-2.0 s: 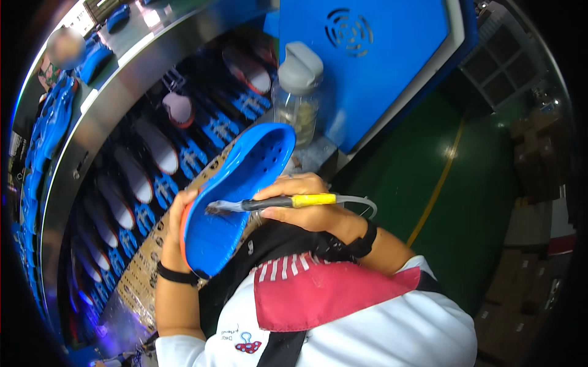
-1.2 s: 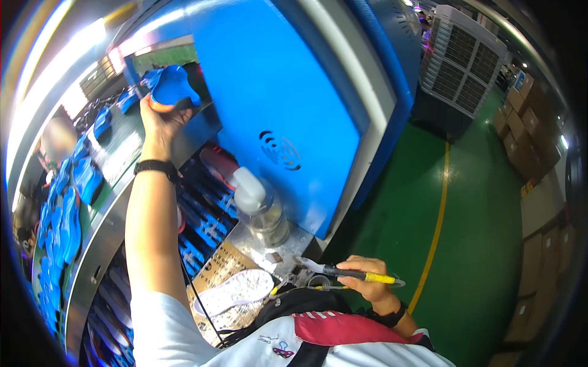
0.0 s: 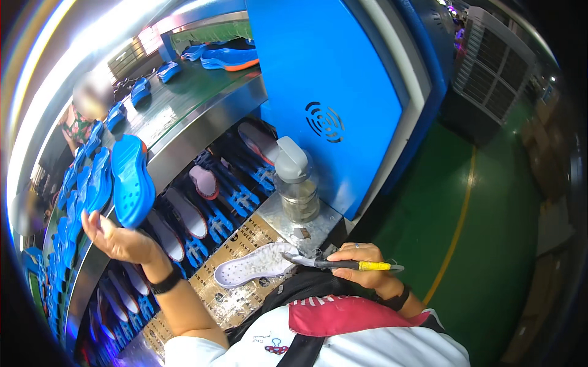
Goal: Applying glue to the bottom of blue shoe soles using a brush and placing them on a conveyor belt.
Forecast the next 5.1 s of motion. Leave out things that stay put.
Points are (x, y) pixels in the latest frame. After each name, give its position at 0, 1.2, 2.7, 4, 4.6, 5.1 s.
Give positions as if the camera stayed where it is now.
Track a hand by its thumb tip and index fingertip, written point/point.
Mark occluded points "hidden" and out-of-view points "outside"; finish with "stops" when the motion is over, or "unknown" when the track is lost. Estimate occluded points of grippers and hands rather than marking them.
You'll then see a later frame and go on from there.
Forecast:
glue brush with yellow and black handle: (347, 264) (262, 290) (238, 330) (258, 303) (274, 291) (233, 291)
blue shoe sole with orange trim: (131, 181) (254, 243) (152, 266) (231, 282) (226, 284) (216, 264)
left hand: (103, 210)/(93, 200) (249, 273)/(269, 255) (161, 288)/(188, 260) (211, 278)/(226, 284) (193, 288)/(219, 271) (190, 285)/(219, 264)
right hand: (334, 274)/(332, 259) (258, 279)/(252, 271) (233, 338)/(219, 326) (258, 316)/(244, 308) (264, 301)/(254, 287) (222, 291)/(219, 282)

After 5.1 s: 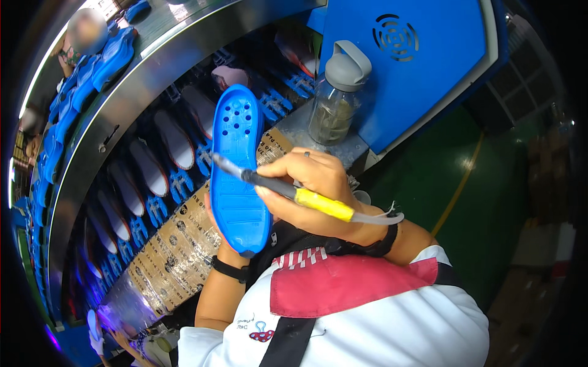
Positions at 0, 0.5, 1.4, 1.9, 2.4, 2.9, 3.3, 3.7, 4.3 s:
glue brush with yellow and black handle: (285, 190) (258, 204) (271, 259) (286, 236) (286, 261) (298, 261) (289, 236) (264, 248) (373, 211)
blue shoe sole with orange trim: (239, 170) (216, 157) (167, 153) (161, 152) (262, 156) (266, 192) (261, 202) (220, 192) (166, 36)
left hand: (201, 196)/(241, 171) (195, 201)/(230, 158) (144, 211)/(175, 139) (132, 215)/(179, 136) (183, 169)/(233, 153) (222, 173)/(248, 176) (210, 194)/(244, 191) (177, 197)/(209, 184) (122, 46)/(170, 17)
right hand: (267, 191)/(269, 176) (240, 215)/(242, 201) (262, 273)/(243, 254) (269, 259)/(255, 237) (280, 269)/(268, 258) (285, 270)/(275, 261) (276, 252)/(268, 233) (253, 253)/(248, 234) (350, 218)/(354, 198)

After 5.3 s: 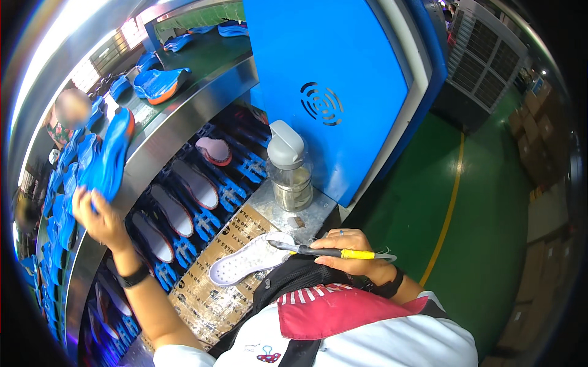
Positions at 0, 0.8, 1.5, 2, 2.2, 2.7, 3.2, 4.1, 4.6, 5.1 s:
glue brush with yellow and black handle: (331, 252) (346, 243) (269, 302) (251, 325) (253, 321) (260, 334) (258, 331) (278, 297) (275, 293) (223, 286)
blue shoe sole with orange trim: (108, 161) (176, 219) (220, 246) (174, 259) (159, 271) (166, 256) (242, 270) (178, 281) (222, 282) (213, 264)
left hand: (93, 193)/(90, 192) (170, 240)/(202, 212) (225, 283)/(242, 258) (179, 292)/(210, 255) (169, 286)/(185, 258) (162, 293)/(191, 262) (220, 274)/(235, 274) (166, 297)/(178, 274) (200, 303)/(223, 282) (188, 305)/(212, 272)
right hand: (318, 261)/(315, 246) (325, 247)/(321, 236) (248, 300)/(240, 291) (241, 328)/(229, 321) (241, 337)/(226, 326) (257, 346)/(242, 337) (259, 336)/(246, 331) (270, 311)/(256, 299) (262, 302)/(254, 292) (213, 283)/(209, 275)

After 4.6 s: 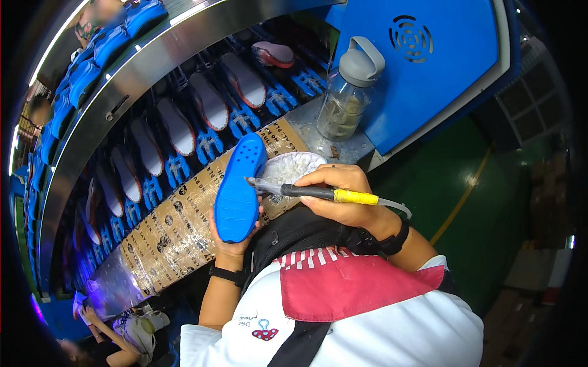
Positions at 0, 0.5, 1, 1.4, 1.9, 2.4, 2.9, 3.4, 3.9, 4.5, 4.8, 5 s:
glue brush with yellow and black handle: (322, 194) (277, 162) (241, 228) (253, 253) (275, 237) (283, 264) (277, 264) (289, 262) (282, 252) (316, 210) (375, 194) (382, 194)
blue shoe sole with orange trim: (239, 188) (246, 156) (226, 134) (201, 138) (164, 135) (169, 130) (276, 174) (264, 197) (238, 198) (242, 162) (191, 42) outside
left hand: (208, 206)/(241, 188) (202, 197)/(244, 164) (189, 201)/(220, 161) (179, 201)/(219, 140) (149, 213)/(181, 138) (134, 220)/(173, 139) (198, 183)/(231, 169) (210, 182)/(233, 184) (185, 185)/(211, 183) (193, 183)/(225, 162) (140, 59)/(187, 23) outside/(179, 1)
right hand: (303, 202)/(300, 187) (264, 157)/(269, 142) (237, 217)/(230, 201) (244, 251)/(233, 237) (258, 256)/(246, 234) (273, 278)/(256, 261) (270, 270)/(261, 264) (278, 269)/(272, 260) (277, 258)/(266, 249) (298, 219)/(295, 200) (345, 199)/(350, 177) (356, 199)/(359, 176)

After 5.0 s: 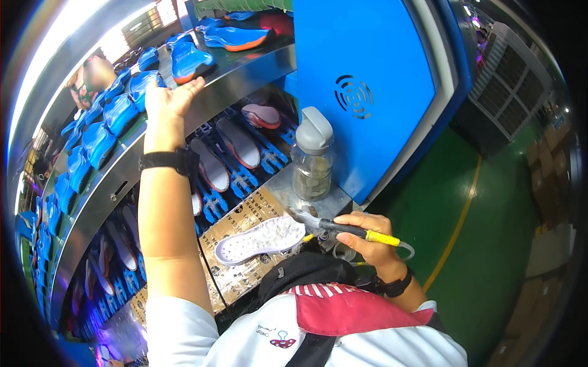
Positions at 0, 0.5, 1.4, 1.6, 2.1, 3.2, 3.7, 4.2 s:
glue brush with yellow and black handle: (356, 231) (344, 229) (331, 241) (330, 241) (323, 242) (348, 240) (347, 241) (337, 239)
blue shoe sole: (97, 143) (92, 138) (100, 95) hidden hidden hidden hidden hidden
blue shoe sole: (119, 113) (119, 113) (119, 113) (124, 103) (100, 102) hidden hidden hidden
blue shoe sole with orange trim: (145, 87) (145, 87) (145, 87) (145, 87) (145, 87) (128, 121) (162, 118) (250, 194)
left hand: (158, 72)/(175, 82) (121, 134)/(110, 122) (103, 111)/(97, 100) (134, 114)/(131, 96) (113, 126)/(106, 107) (114, 150)/(116, 139) (136, 141)/(174, 109) (233, 228)/(268, 210)
right hand: (336, 239)/(336, 221) (327, 239)/(325, 222) (317, 248)/(316, 232) (315, 250)/(314, 233) (310, 251)/(308, 235) (332, 245)/(331, 229) (332, 245)/(329, 231) (313, 238)/(314, 224)

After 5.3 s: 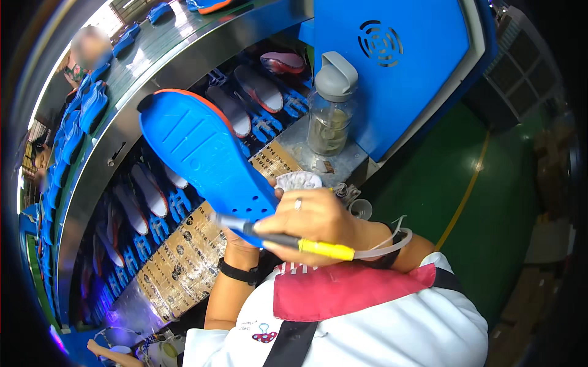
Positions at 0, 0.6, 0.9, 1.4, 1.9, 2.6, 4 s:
glue brush with yellow and black handle: (288, 241) (291, 243) (295, 246) (293, 252) (295, 243) (319, 220) (247, 245)
blue shoe sole with orange trim: (210, 163) (175, 154) (242, 146) (286, 200) (266, 211) (196, 195) (218, 180)
left hand: (208, 200)/(254, 173) (179, 201)/(227, 162) (204, 187)/(241, 177) (252, 196)/(263, 204) (237, 206)/(246, 214) (197, 216)/(222, 198) (199, 222)/(224, 192)
right hand: (269, 244)/(260, 232) (277, 260)/(261, 241) (286, 260)/(273, 245) (289, 264)/(280, 253) (292, 257)/(280, 246) (305, 237)/(295, 220) (235, 241)/(229, 225)

